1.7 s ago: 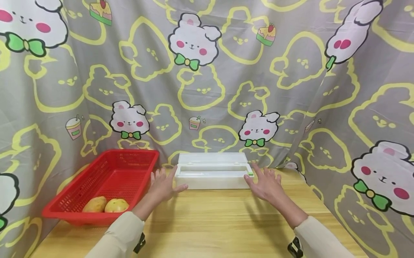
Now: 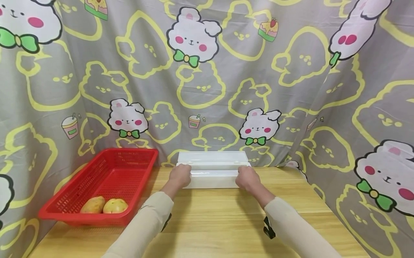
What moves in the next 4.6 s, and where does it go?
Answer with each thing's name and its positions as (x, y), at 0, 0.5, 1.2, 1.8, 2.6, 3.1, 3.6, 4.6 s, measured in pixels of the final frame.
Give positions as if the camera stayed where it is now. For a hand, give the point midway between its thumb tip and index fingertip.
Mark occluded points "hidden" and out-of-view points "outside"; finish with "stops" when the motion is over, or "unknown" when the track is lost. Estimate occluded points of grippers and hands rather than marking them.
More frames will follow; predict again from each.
clear plastic wrap sheet: (213, 172) (214, 172) (214, 171) (214, 170) (213, 170) (214, 168) (214, 166) (214, 162)
left hand: (188, 176) (187, 175) (187, 173) (186, 168) (184, 170) (183, 167) (182, 164) (182, 157)
right hand: (243, 179) (243, 178) (245, 174) (243, 172) (243, 171) (245, 170) (246, 165) (247, 157)

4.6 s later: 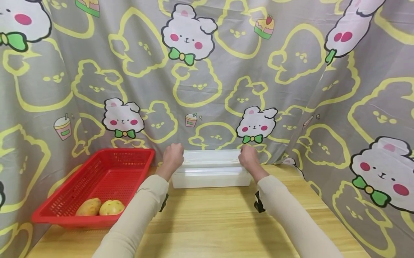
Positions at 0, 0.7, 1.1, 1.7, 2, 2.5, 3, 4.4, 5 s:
clear plastic wrap sheet: (212, 161) (212, 158) (211, 156) (212, 153) (211, 151) (212, 148) (212, 145) (212, 141) (213, 139)
left hand: (179, 156) (176, 150) (176, 146) (174, 140) (173, 137) (171, 131) (171, 124) (169, 112) (168, 108)
right hand: (244, 156) (248, 148) (249, 146) (248, 141) (250, 137) (249, 133) (250, 128) (257, 117) (255, 112)

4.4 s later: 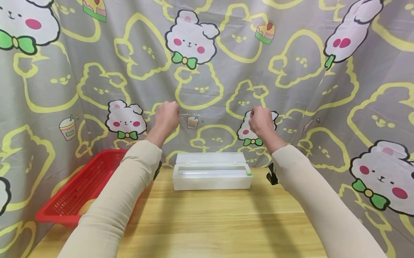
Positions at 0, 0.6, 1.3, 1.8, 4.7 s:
clear plastic wrap sheet: (213, 143) (214, 141) (213, 146) (213, 174) (214, 216)
left hand: (172, 114) (170, 110) (166, 122) (161, 173) (171, 257)
right hand: (258, 120) (256, 115) (257, 125) (264, 176) (259, 251)

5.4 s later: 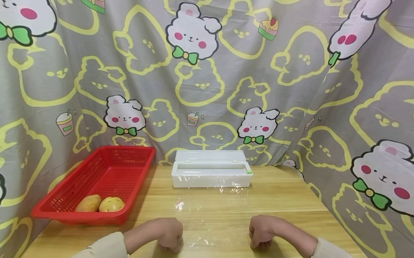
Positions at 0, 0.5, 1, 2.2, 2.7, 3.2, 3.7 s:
left hand: (172, 253) (172, 251) (178, 220) (175, 178) stops
right hand: (257, 248) (256, 247) (249, 207) (249, 171) stops

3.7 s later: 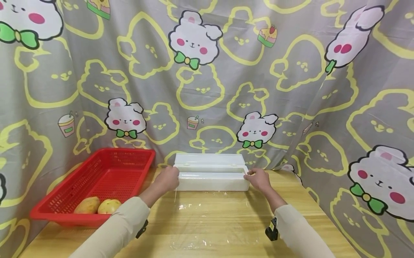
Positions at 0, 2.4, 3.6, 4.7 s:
round yellow spotted potato: (109, 207) (115, 206) (209, 187) (221, 204)
left hand: (173, 181) (118, 208) (209, 195) (222, 210)

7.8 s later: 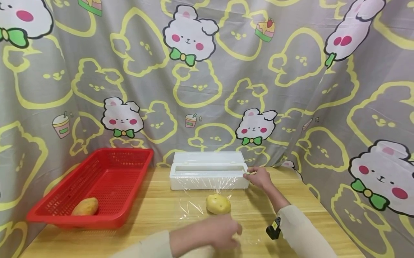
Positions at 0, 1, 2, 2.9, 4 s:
left hand: (239, 242) (245, 180) (242, 178) (246, 178) (244, 182)

